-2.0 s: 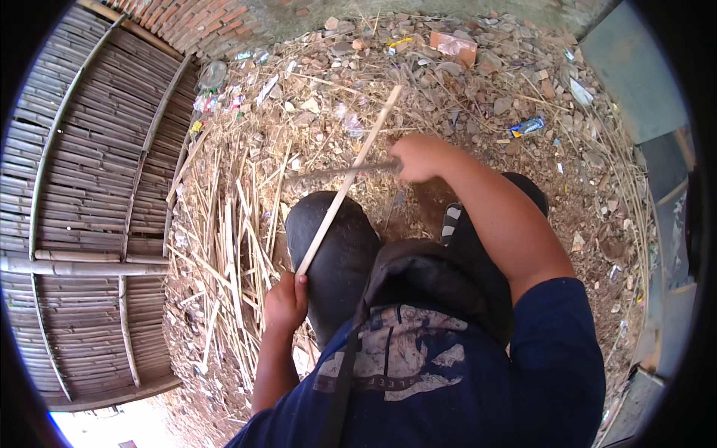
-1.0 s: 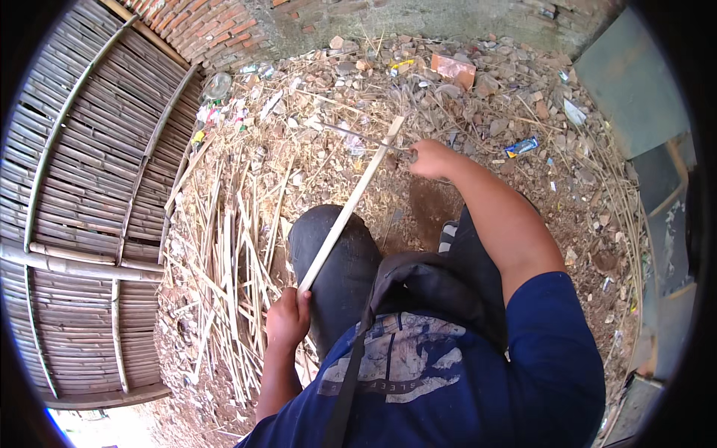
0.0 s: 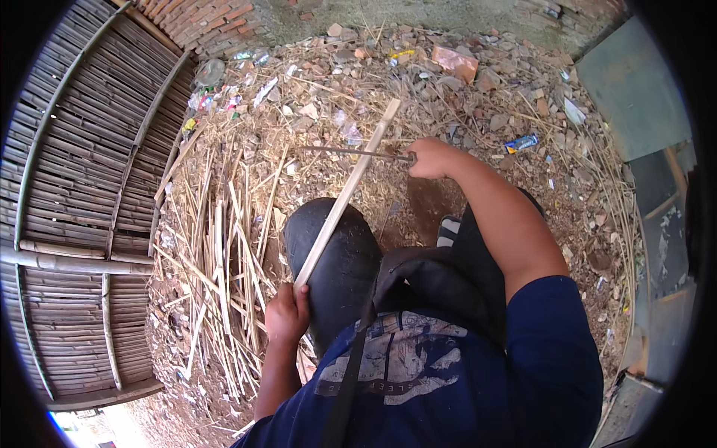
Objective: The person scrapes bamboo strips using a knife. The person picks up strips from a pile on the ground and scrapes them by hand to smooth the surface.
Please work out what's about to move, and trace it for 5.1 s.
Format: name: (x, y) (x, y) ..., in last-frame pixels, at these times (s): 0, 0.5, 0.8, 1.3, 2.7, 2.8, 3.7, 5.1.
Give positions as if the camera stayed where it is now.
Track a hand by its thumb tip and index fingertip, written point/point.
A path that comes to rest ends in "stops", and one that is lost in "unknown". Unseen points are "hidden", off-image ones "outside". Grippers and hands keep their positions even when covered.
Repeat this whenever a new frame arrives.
long knife: (363, 153) (385, 122) (343, 197) (371, 139) (355, 156) (354, 142) (361, 147) (346, 171)
bamboo strip: (347, 193) (348, 196) (350, 194) (350, 190) (342, 191) (341, 191) (341, 191) (334, 199)
right hand: (412, 174)/(409, 167) (421, 157)/(419, 145) (403, 192)/(396, 177) (414, 171)/(410, 160) (406, 175)/(403, 165) (408, 168)/(405, 155) (411, 173)/(412, 155) (398, 185)/(394, 174)

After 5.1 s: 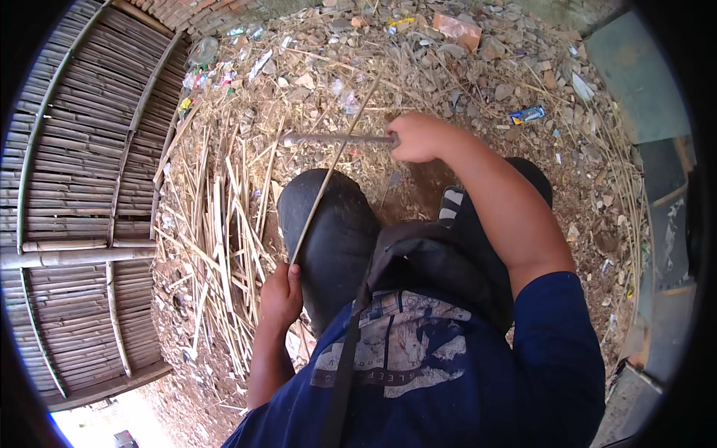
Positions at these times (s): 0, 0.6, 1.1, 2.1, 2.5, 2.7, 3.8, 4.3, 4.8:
long knife: (345, 139) (363, 110) (355, 110) (534, 166) (544, 232) (552, 226) (584, 150) (344, 153) (324, 177)
bamboo strip: (333, 169) (339, 164) (343, 157) (337, 152) (328, 145) (321, 144) (336, 155) (337, 158) (344, 169)
left hand: (296, 265)/(291, 279) (293, 260)/(288, 274) (296, 268)/(293, 280) (285, 270)/(291, 286) (278, 257)/(283, 278) (274, 255)/(279, 278) (282, 263)/(287, 288) (288, 269)/(297, 292) (293, 268)/(300, 292)
right hand: (401, 155)/(397, 142) (405, 152)/(405, 147) (412, 141)/(411, 117) (549, 198)/(554, 197) (544, 256)/(545, 255) (555, 255)/(557, 253) (585, 198)/(582, 195) (414, 167)/(406, 143) (393, 171)/(394, 159)

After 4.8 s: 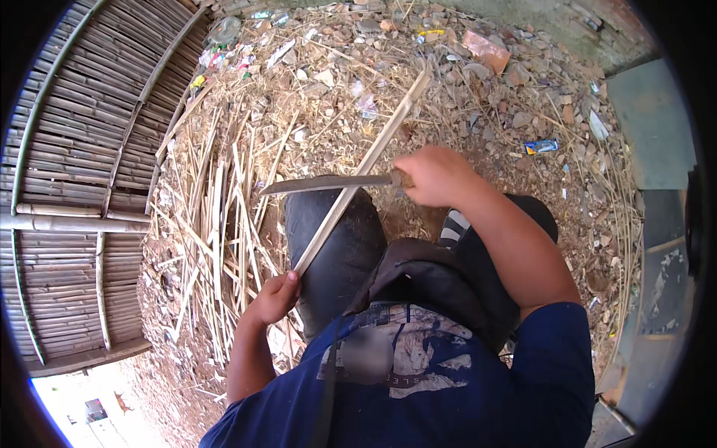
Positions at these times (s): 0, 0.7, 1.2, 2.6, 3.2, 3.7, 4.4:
long knife: (339, 181) (366, 140) (397, 121) (381, 112) (348, 165) (366, 153) (375, 133)
bamboo strip: (360, 176) (357, 169) (357, 170) (355, 173) (348, 176) (350, 181) (340, 174)
left hand: (294, 269)/(297, 294) (296, 270)/(296, 284) (300, 268)/(294, 281) (291, 273)/(283, 284) (289, 279)/(279, 289) (288, 276)/(278, 287) (282, 278)/(275, 289)
right hand: (411, 188)/(414, 175) (421, 166)/(420, 154) (434, 161)/(435, 150) (429, 155)/(433, 147) (420, 171)/(418, 157) (424, 167)/(421, 154) (424, 158)/(425, 148)

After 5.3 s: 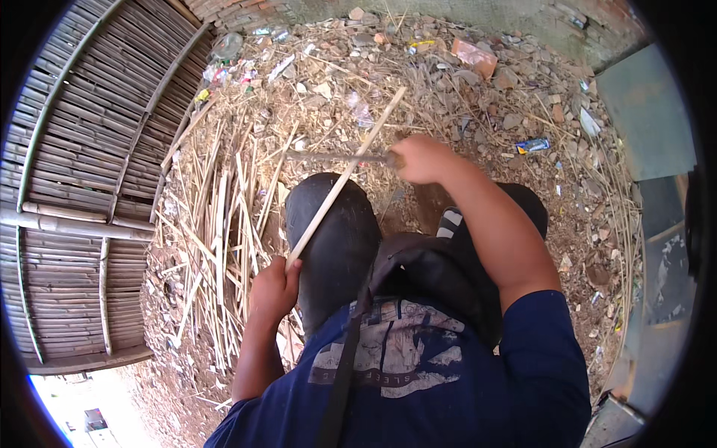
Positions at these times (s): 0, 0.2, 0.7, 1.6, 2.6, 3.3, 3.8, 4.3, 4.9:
long knife: (347, 158) (349, 152) (345, 157) (435, 53) (482, 109) (477, 115) (469, 118) (465, 118) (464, 121)
bamboo strip: (345, 178) (352, 168) (348, 167) (208, 225) hidden hidden hidden hidden hidden
left hand: (297, 263)/(284, 276) (304, 254)/(292, 266) (303, 254)/(290, 265) (237, 269)/(223, 273) (279, 303)/(270, 308) (262, 285)/(246, 289) (273, 291)/(263, 292) (255, 281)/(256, 282) (258, 271)/(258, 278)
right hand: (400, 177)/(398, 165) (403, 177)/(403, 169) (407, 162)/(404, 156) (442, 104)/(454, 106) (507, 139)/(518, 140) (502, 140)/(513, 140) (493, 140)/(503, 139) stops

